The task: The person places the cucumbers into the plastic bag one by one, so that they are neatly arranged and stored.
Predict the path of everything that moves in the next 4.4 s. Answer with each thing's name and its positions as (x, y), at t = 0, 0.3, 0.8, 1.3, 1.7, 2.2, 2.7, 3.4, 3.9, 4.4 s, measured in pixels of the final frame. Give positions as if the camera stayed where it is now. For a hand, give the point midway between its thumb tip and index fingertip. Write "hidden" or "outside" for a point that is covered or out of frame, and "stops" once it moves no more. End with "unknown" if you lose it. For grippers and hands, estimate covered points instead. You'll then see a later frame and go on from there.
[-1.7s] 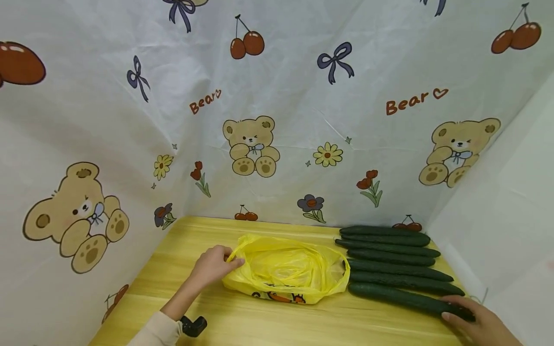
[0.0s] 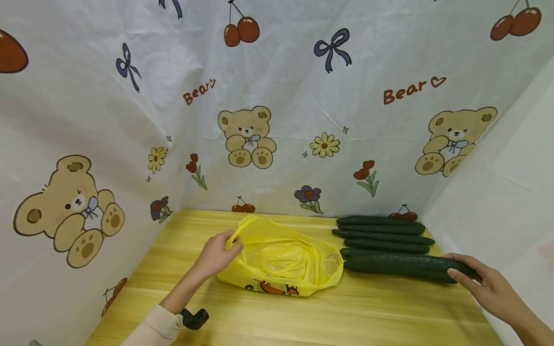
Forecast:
dark green cucumber: (412, 265) (400, 253) (367, 237) (327, 229) (291, 227) (290, 232) (281, 230) (277, 232) stops
left hand: (242, 247) (243, 248) (244, 249) (246, 249) (248, 247) (248, 242) (254, 246) stops
right hand: (453, 263) (441, 250) (402, 230) (357, 221) (320, 218) (315, 221) (305, 221) (300, 224) (292, 226) (293, 229)

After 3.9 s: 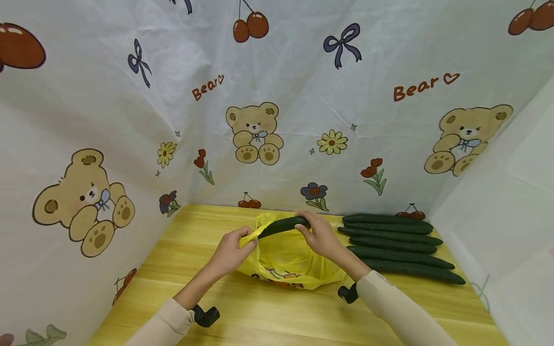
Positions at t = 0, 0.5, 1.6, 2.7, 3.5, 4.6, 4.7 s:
dark green cucumber: (410, 269) (410, 269) (410, 269) (404, 268) (405, 262) (367, 231) (355, 229)
right hand: (298, 223) (299, 226) (347, 219) (439, 273) (442, 263) (403, 225) (393, 223)

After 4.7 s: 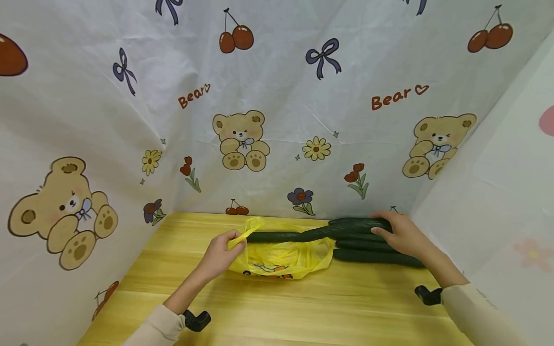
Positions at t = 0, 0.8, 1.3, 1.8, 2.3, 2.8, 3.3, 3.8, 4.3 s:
dark green cucumber: (339, 230) (285, 227) (272, 231) (270, 236) (271, 240) (273, 243) stops
right hand: (375, 224) (313, 221) (289, 227) (288, 234) (294, 241) (300, 245) (327, 246) (398, 257) (420, 261)

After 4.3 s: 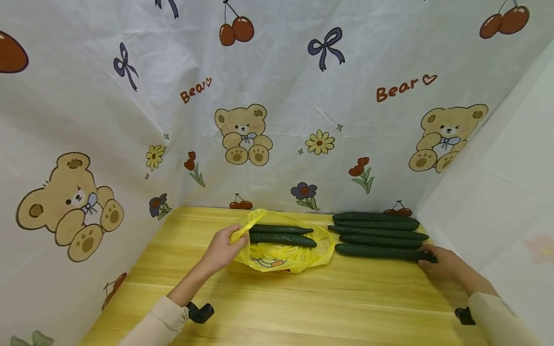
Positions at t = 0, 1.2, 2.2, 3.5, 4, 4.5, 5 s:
dark green cucumber: (387, 253) (389, 248) (385, 242) (347, 225) (308, 223) (284, 224) (276, 232)
right hand: (425, 257) (428, 252) (418, 241) (379, 220) (339, 215) (307, 216) (294, 227)

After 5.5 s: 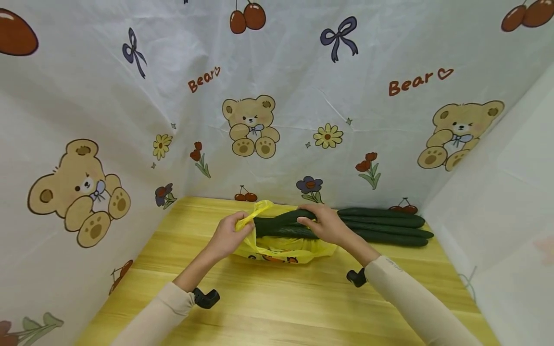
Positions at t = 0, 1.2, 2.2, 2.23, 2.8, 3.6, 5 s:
dark green cucumber: (282, 221) (280, 227) (283, 241) stops
right hand: (300, 215) (297, 228) (319, 233) (322, 233) (370, 234) (415, 244) (416, 229)

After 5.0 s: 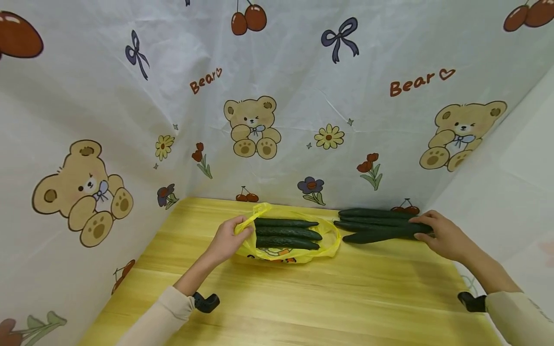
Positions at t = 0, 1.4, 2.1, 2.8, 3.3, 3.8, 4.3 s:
dark green cucumber: (387, 233) (357, 213) (297, 225) (274, 233) (271, 229) (276, 233) (279, 231)
right hand: (417, 230) (381, 205) (322, 213) (279, 229) (274, 226) (285, 236) (297, 238)

